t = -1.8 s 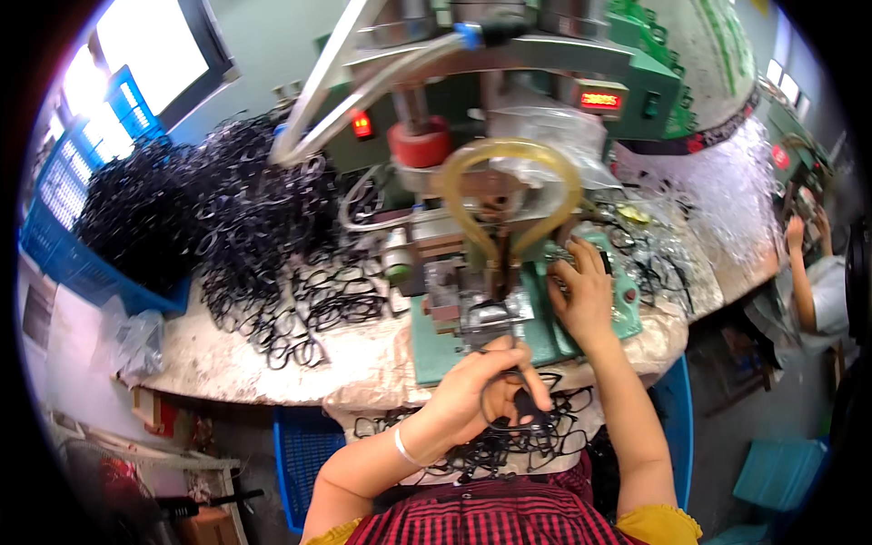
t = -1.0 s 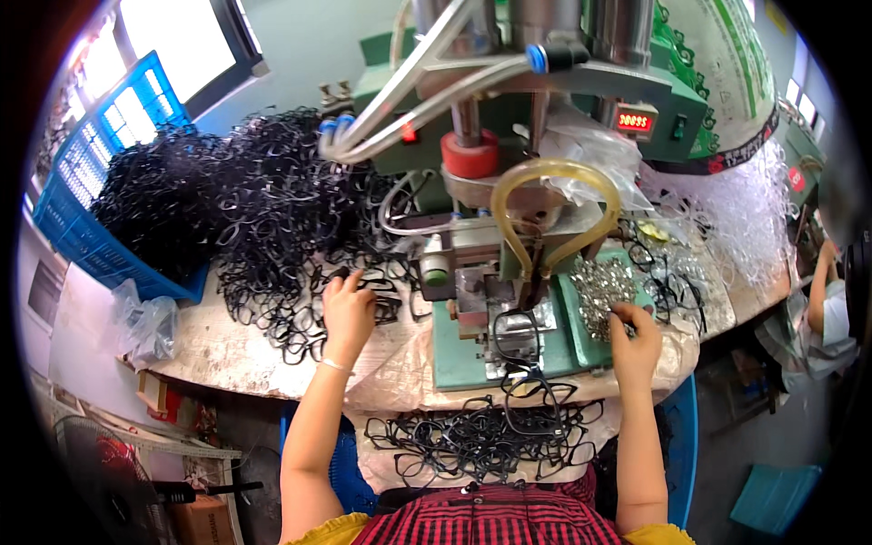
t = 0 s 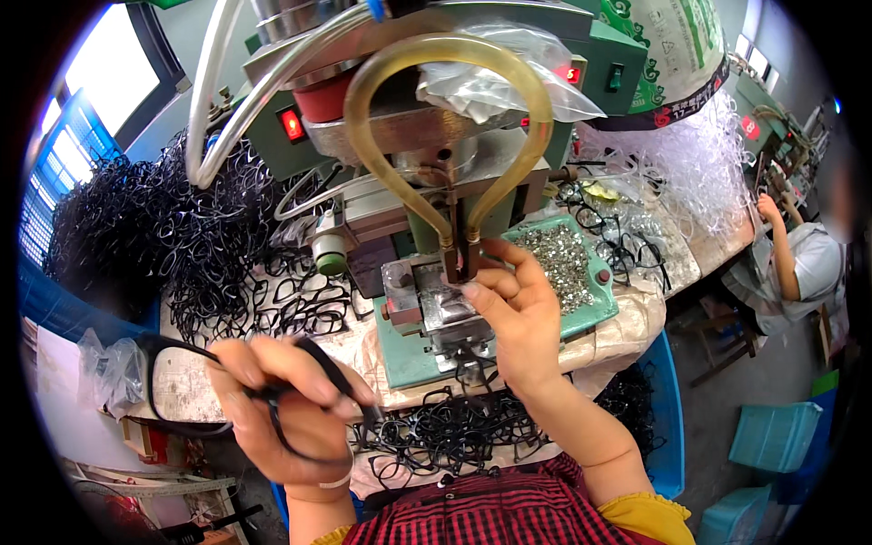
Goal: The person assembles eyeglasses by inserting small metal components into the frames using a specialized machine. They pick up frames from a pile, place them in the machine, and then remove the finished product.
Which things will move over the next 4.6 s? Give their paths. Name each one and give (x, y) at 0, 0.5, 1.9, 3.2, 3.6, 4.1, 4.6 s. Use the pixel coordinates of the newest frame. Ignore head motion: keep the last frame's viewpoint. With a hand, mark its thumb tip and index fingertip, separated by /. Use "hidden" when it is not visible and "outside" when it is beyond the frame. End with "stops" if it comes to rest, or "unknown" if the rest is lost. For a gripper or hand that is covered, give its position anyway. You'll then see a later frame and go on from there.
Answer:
black eyeglass frame: (248, 395) (476, 363) (479, 362) hidden hidden hidden hidden
black eyeglass frame: hidden hidden (251, 259) (465, 368) stops
left hand: (217, 388)/(256, 375) (469, 334)/(488, 358) (251, 265)/(251, 267) (474, 377)/(479, 367) (256, 370)/(252, 363) (300, 313)/(297, 308) (275, 304)/(277, 315)
right hand: (467, 291)/(484, 246) (553, 280)/(556, 271) (557, 268)/(558, 258) (525, 288)/(529, 280) (596, 272)/(598, 264) (588, 295)/(589, 286) (479, 282)/(488, 252)

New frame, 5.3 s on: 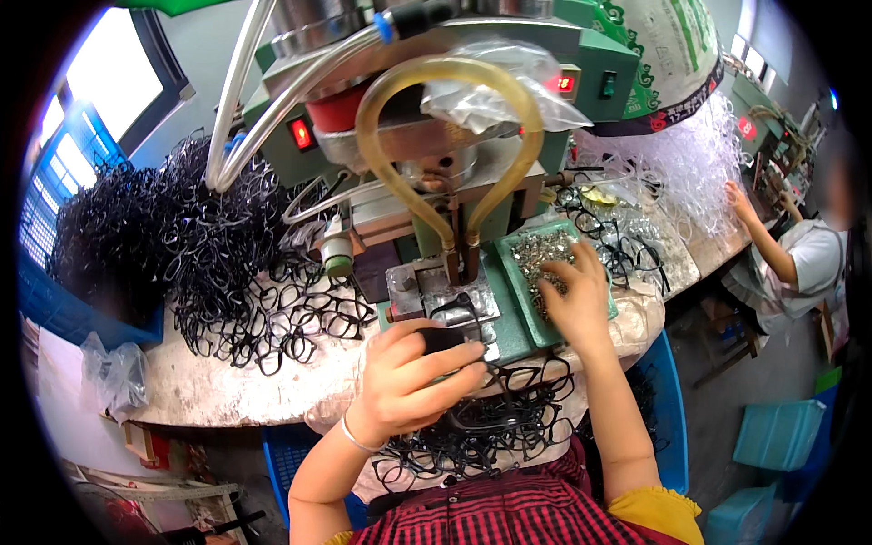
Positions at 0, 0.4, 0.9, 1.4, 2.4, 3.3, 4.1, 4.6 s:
black eyeglass frame: hidden hidden hidden (304, 298) (451, 402) (464, 363) stops
black eyeglass frame: hidden hidden hidden hidden hidden hidden (302, 286) (284, 353)
left hand: (472, 380)/(479, 369) (469, 375)/(478, 365) (278, 328)/(276, 320) (307, 295)/(307, 284) (453, 357)/(471, 378) (350, 385)/(367, 376) (289, 279)/(290, 281) (281, 321)/(305, 326)
right hand: (549, 284)/(553, 265) (513, 249)/(516, 246) (560, 253)/(558, 244) (586, 315)/(587, 304) (559, 288)/(563, 273) (578, 267)/(578, 263) (555, 302)/(555, 293) (471, 285)/(488, 247)

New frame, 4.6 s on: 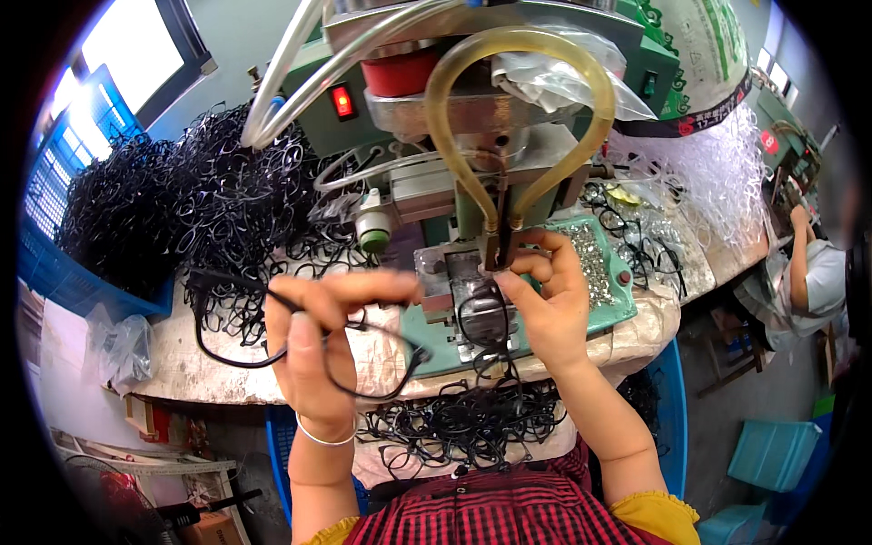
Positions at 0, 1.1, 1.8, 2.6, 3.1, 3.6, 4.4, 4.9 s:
black eyeglass frame: (308, 338) (493, 357) (493, 357) (493, 357) hidden hidden hidden hidden
black eyeglass frame: hidden (318, 319) (325, 310) (319, 305) (496, 360) (493, 364) (493, 354) (493, 354)
black eyeglass frame: hidden hidden hidden hidden hidden (279, 343) (279, 343) (302, 304)
left hand: (306, 303)/(331, 309) (457, 344)/(460, 341) (354, 297)/(343, 287) (309, 302)/(316, 287) (489, 368)/(508, 356) (495, 366)/(513, 351) (385, 288)/(354, 271) (303, 315)/(300, 307)
right hand: (500, 276)/(519, 239) (585, 265)/(585, 255) (609, 295)/(611, 286) (499, 276)/(519, 238) (582, 277)/(588, 265) (602, 257)/(600, 250) (599, 270)/(599, 259) (537, 280)/(535, 268)

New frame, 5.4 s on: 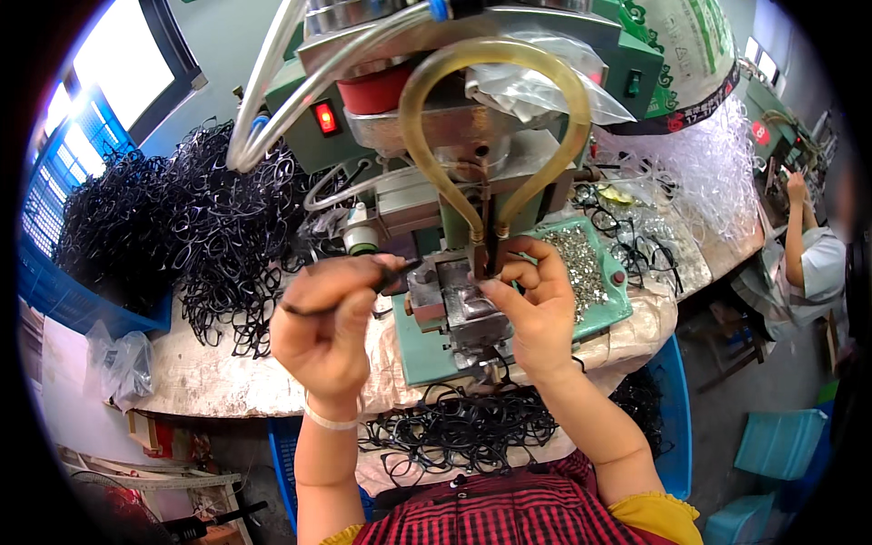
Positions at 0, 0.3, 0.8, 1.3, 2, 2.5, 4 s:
black eyeglass frame: (347, 289) (476, 363) (505, 355) (506, 357) (506, 357) (506, 357) hidden
black eyeglass frame: hidden hidden hidden hidden (306, 308) (323, 275) (576, 339)
left hand: (357, 303)/(360, 285) (467, 377)/(480, 363) (496, 377)/(517, 358) (316, 333)/(314, 322) (282, 288)/(295, 294) (318, 306)/(325, 289) (364, 360)/(358, 345)
right hand: (487, 289)/(506, 246) (553, 289)/(559, 265) (566, 280)/(566, 270) (596, 261)/(596, 254) (577, 294)/(578, 280) (512, 275)/(534, 230) (597, 273)/(593, 263)

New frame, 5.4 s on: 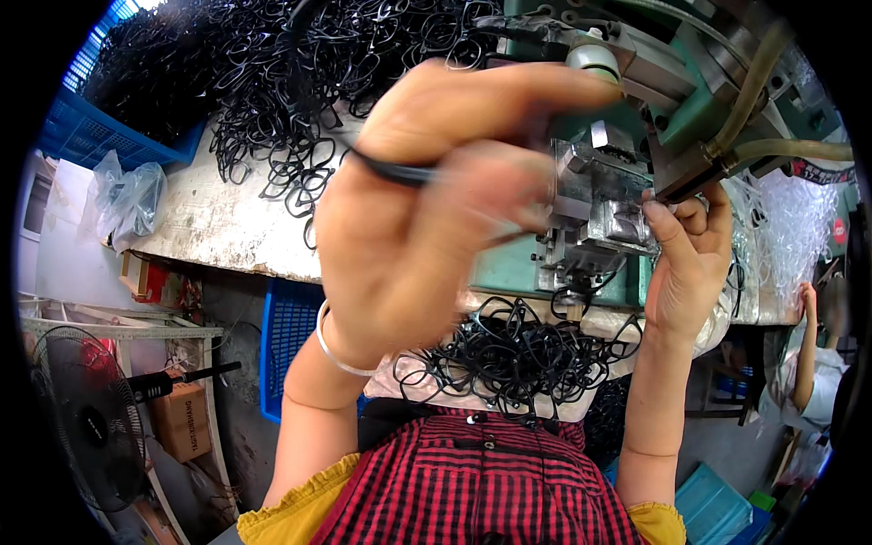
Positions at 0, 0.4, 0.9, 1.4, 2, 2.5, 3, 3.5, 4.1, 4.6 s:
black eyeglass frame: (368, 150) (622, 316) (634, 311) (624, 308) (624, 308) (624, 308) hidden hidden hidden hidden
left hand: (482, 137)/(511, 82) (602, 311)/(635, 309) (613, 322)/(643, 312) (471, 176)/(469, 163) stops
right hand: (648, 208)/(688, 163) (663, 246)/(677, 218) (687, 240)/(689, 231) (696, 233)/(697, 223) (691, 293)/(696, 285) (643, 214)/(672, 183) (660, 270)/(686, 201) (682, 260)/(689, 250) (665, 211)/(667, 207) (671, 220)/(661, 200)

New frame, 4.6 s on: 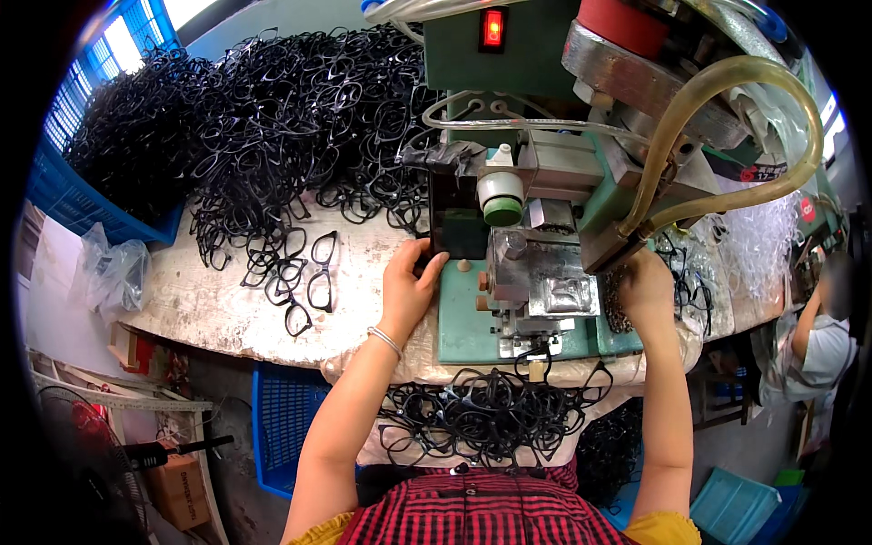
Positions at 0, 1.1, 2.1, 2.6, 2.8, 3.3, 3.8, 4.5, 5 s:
black eyeglass frame: (322, 271) (322, 271) (322, 271) (322, 271) (322, 271) (322, 271) (309, 268) (563, 361) (573, 365)
left hand: (442, 257)/(431, 248) (442, 255)/(432, 246) (443, 255)/(434, 245) (440, 258)/(431, 249) (439, 257)/(429, 248) (436, 254)/(424, 238) (324, 245)/(321, 246) (567, 385)/(589, 372) (522, 348)/(538, 325)
right hand: (627, 269)/(615, 251) (635, 256)/(639, 245) (659, 289)/(661, 283) (679, 274)/(679, 264) (664, 283)/(665, 277) (641, 280)/(641, 267) (649, 298)/(651, 289) (667, 280)/(669, 273) (641, 282)/(642, 272)

